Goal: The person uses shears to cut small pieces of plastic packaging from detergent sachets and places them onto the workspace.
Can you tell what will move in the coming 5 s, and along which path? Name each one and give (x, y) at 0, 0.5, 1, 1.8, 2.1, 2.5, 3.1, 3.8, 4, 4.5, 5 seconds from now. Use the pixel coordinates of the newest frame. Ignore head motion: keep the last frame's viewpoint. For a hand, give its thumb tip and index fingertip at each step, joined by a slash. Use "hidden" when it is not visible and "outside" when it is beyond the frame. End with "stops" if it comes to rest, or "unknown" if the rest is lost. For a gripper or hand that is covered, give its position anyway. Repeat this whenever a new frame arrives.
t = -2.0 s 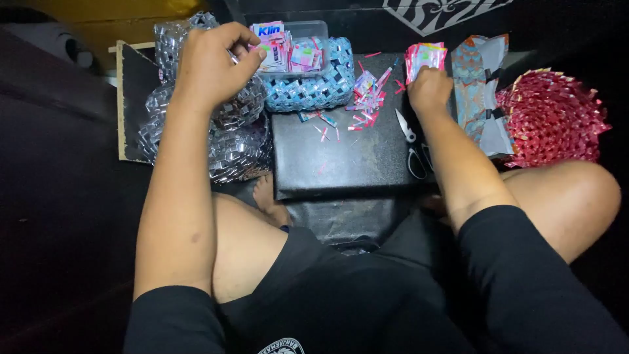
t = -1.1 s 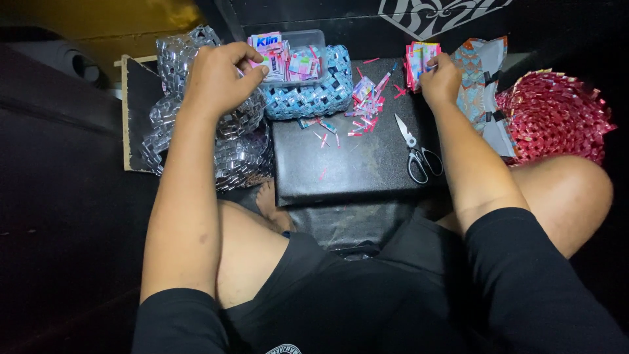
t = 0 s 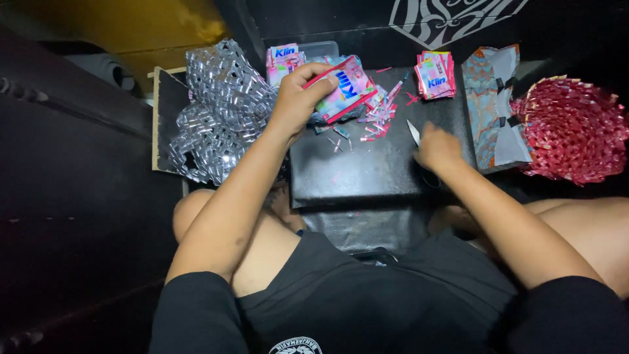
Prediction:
black-and-white handled scissors: (419, 144) (414, 153) (386, 145) (378, 150) (376, 149) (376, 149) (374, 149) (373, 148) (374, 148) (377, 146) (380, 144)
pink Klin detergent sachet: (340, 89) (339, 92) (336, 97) (340, 105) (340, 105) (338, 105) (335, 104) (335, 105) (338, 108) (342, 115) (347, 121)
left hand: (331, 84)/(335, 72) (331, 94)/(334, 72) (328, 92)/(323, 85) (335, 99)/(331, 92) (335, 100)/(331, 91) (343, 111)/(331, 83) (340, 108)/(326, 81) (340, 111)/(325, 80) (343, 115)/(327, 82) (347, 120)/(333, 86) (351, 127)/(340, 92)
right hand: (421, 153)/(432, 136) (416, 160)/(424, 158) (380, 167)/(379, 144) (368, 163)/(368, 146) (367, 164)/(367, 148) (369, 164)/(367, 149) (367, 165)/(367, 150) (364, 168)/(367, 151) (364, 167)/(367, 151) (365, 164)/(370, 148) (367, 162)/(374, 147)

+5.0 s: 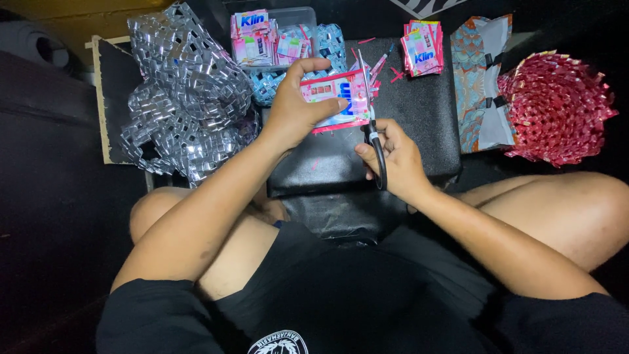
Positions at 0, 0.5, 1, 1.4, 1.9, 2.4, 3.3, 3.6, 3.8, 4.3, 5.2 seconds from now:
black-and-white handled scissors: (372, 128) (421, 94) (424, 97) (428, 94) (371, 133) (369, 130) (368, 130) (370, 129) (370, 130) (373, 127) (421, 95)
pink Klin detergent sachet: (335, 101) (357, 127) (362, 127) (363, 110) (320, 61) (326, 68) (330, 75) (334, 81) (335, 83) (338, 90) (364, 109)
left hand: (340, 109)/(326, 67) (351, 128)/(351, 95) (361, 139)/(360, 123) (369, 126)/(361, 113) (321, 78)/(312, 59) (327, 85)/(318, 66) (332, 90)/(325, 74) (335, 96)/(329, 76) (339, 94)/(328, 77) (344, 102)/(331, 83) (357, 116)/(350, 105)
right hand: (358, 149)/(365, 130) (384, 125)/(405, 96) (386, 126)/(411, 99) (391, 121)/(413, 97) (358, 159)/(362, 131) (357, 153)/(362, 129) (357, 152)/(361, 133) (357, 150)/(361, 131) (358, 146)/(361, 134) (360, 144)/(363, 133) (387, 122)/(411, 95)

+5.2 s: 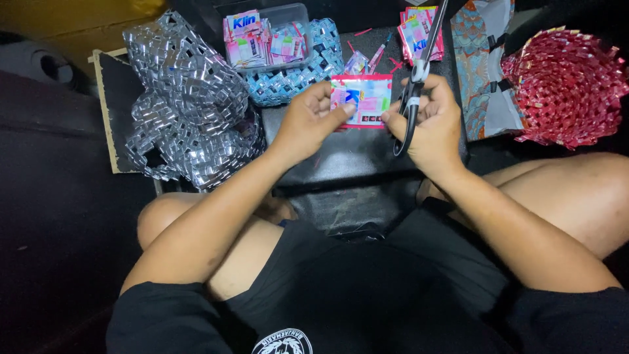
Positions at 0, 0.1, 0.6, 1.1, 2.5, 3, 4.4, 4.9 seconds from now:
black-and-white handled scissors: (418, 83) (416, 80) (357, 142) (355, 135) (359, 129) (382, 107) (420, 84) (416, 90)
pink Klin detergent sachet: (361, 101) (349, 91) (331, 61) (340, 70) (349, 86) (336, 96) (367, 123) (361, 115)
left hand: (353, 109)/(346, 98) (334, 97)/(329, 84) (316, 87)/(312, 51) (324, 96)/(320, 60) (335, 108)/(335, 75) (334, 108)/(323, 64) (349, 121)/(351, 110) (357, 123)/(362, 115)
right hand: (384, 113)/(407, 84) (380, 111)/(407, 82) (346, 172)/(349, 142) (345, 160)/(348, 136) (345, 151)/(355, 135) (365, 131)/(377, 115) (380, 126)/(402, 88) (370, 132)/(398, 91)

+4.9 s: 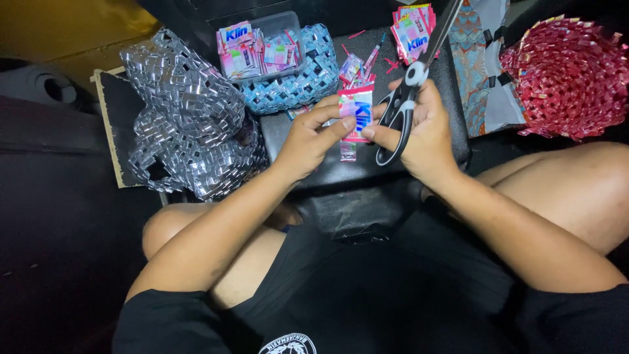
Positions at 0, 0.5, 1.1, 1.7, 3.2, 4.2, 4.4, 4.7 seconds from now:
black-and-white handled scissors: (411, 86) (386, 109) (384, 109) (378, 118) (345, 160) stops
pink Klin detergent sachet: (356, 114) (355, 122) (348, 121) (309, 112) (302, 126) stops
left hand: (352, 122)/(357, 114) (360, 132)/(358, 124) (361, 141)/(353, 134) (311, 126)/(315, 115) (300, 138)/(313, 134) stops
right hand: (365, 131)/(393, 88) (358, 141)/(376, 105) (358, 140)/(376, 105) (359, 151)/(370, 116) (347, 187)/(344, 161) (344, 185)/(344, 163) stops

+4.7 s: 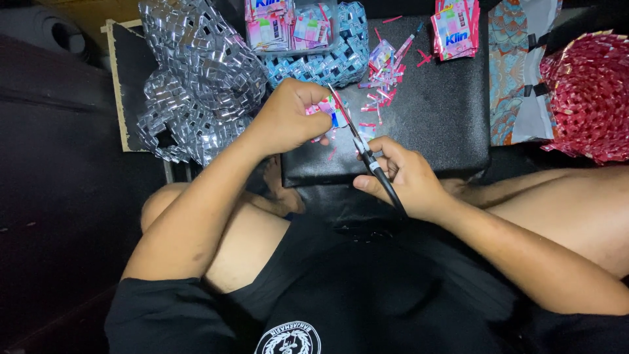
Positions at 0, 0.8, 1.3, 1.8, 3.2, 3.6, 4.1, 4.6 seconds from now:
black-and-white handled scissors: (366, 154) (410, 115) (390, 114) (410, 91) (378, 147) (372, 154) (368, 156) (367, 158)
pink Klin detergent sachet: (327, 113) (338, 123) (359, 144) (371, 139) (332, 113) (327, 125) stops
left hand: (322, 122)/(335, 119) (331, 132)/(347, 126) (354, 157)/(370, 139) (381, 157)/(374, 146) (344, 124)/(342, 135) (338, 136)/(336, 146) stops
right hand: (360, 180)/(363, 158) (375, 150)/(392, 113) (375, 145)/(391, 106) (387, 124)/(403, 87) (370, 175)/(373, 145) (365, 182)/(364, 153) (365, 179)/(365, 156) (365, 181)/(362, 158)

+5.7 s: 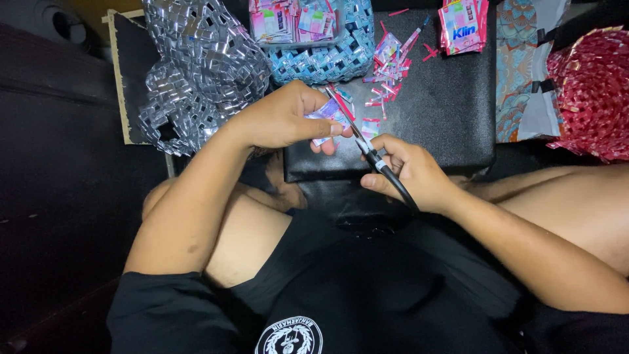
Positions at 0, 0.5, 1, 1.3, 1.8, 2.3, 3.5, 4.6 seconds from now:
black-and-white handled scissors: (371, 154) (397, 117) (415, 98) (413, 129) (430, 86) (423, 90) (369, 132) (369, 132)
pink Klin detergent sachet: (329, 119) (335, 110) (371, 132) (376, 111) (356, 76) (364, 129) (343, 68) (343, 72)
left hand: (340, 133)/(338, 143) (344, 126)/(344, 132) (374, 145)/(372, 134) (352, 83)/(366, 102) (346, 93)/(330, 77) (349, 138)/(371, 96) (338, 78)/(327, 64) (338, 82)/(329, 65)
right hand: (367, 177)/(367, 157) (376, 147)/(387, 119) (386, 133)/(413, 93) (416, 116)/(416, 100) (400, 110)/(417, 93) (383, 130)/(411, 85) (355, 156)/(359, 135) (357, 153)/(359, 139)

